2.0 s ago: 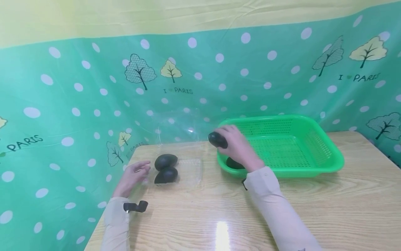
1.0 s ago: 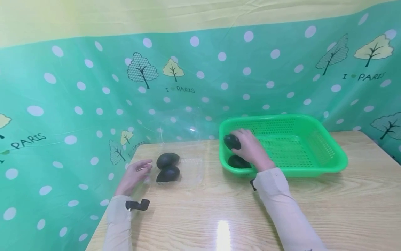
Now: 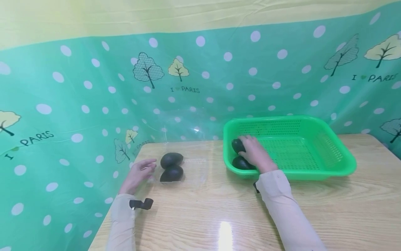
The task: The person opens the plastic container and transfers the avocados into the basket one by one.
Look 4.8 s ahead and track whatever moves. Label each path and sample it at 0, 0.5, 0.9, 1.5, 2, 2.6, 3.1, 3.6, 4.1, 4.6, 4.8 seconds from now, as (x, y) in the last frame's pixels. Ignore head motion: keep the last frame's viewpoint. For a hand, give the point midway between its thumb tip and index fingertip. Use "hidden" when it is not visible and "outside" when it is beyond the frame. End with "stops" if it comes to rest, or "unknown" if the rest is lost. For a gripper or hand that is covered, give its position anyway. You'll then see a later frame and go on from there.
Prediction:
right hand: (237, 145) (239, 146) (239, 144) (232, 139) (223, 138) (206, 144) (192, 153) (183, 159) (178, 166) (173, 170) (171, 171)

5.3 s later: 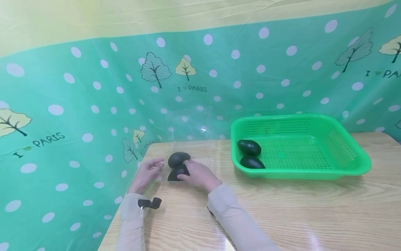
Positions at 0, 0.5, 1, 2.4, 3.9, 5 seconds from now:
dark avocado: (179, 173) (179, 173) (179, 173) (187, 167) (208, 153) (234, 144)
right hand: (178, 171) (176, 173) (176, 173) (184, 168) (206, 153) (232, 144)

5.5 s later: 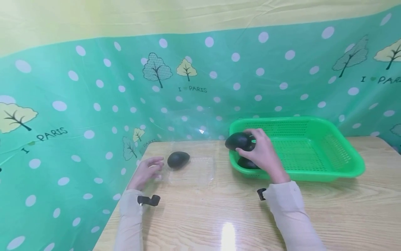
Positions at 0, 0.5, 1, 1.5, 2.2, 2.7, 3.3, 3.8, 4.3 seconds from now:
dark avocado: (239, 142) (249, 142) (258, 144) (266, 147) (273, 151) (273, 156) (272, 161) stops
right hand: (240, 142) (251, 140) (259, 142) (267, 146) (273, 150) (273, 155) (278, 159) (277, 156) (269, 152)

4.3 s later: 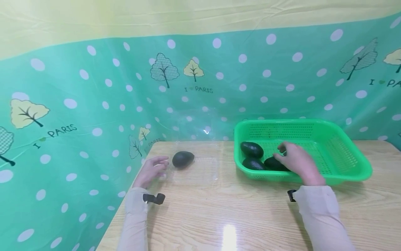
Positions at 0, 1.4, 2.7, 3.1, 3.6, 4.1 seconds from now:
right hand: (274, 153) (235, 145) (199, 152) (193, 154) (188, 155) (183, 157)

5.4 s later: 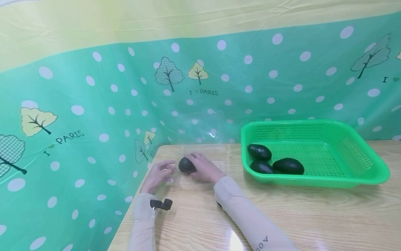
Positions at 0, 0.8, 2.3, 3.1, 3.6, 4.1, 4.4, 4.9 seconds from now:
dark avocado: (188, 165) (189, 167) (202, 151) (218, 145) (227, 143) (238, 142) (245, 142) (255, 140)
right hand: (185, 166) (186, 167) (199, 150) (216, 145) (226, 144) (237, 142) (244, 141) (255, 140)

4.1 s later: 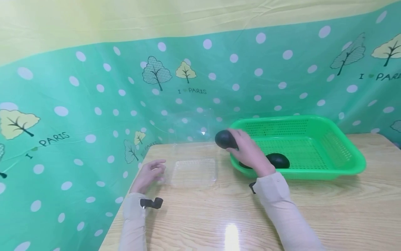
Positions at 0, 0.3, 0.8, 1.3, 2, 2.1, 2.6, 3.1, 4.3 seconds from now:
dark avocado: (226, 139) (232, 139) (243, 137) (252, 137) (263, 138) (265, 138) (267, 140) (266, 144) (268, 149)
right hand: (225, 140) (232, 138) (242, 137) (252, 137) (264, 137) (266, 137) (267, 140) (267, 142) (266, 144)

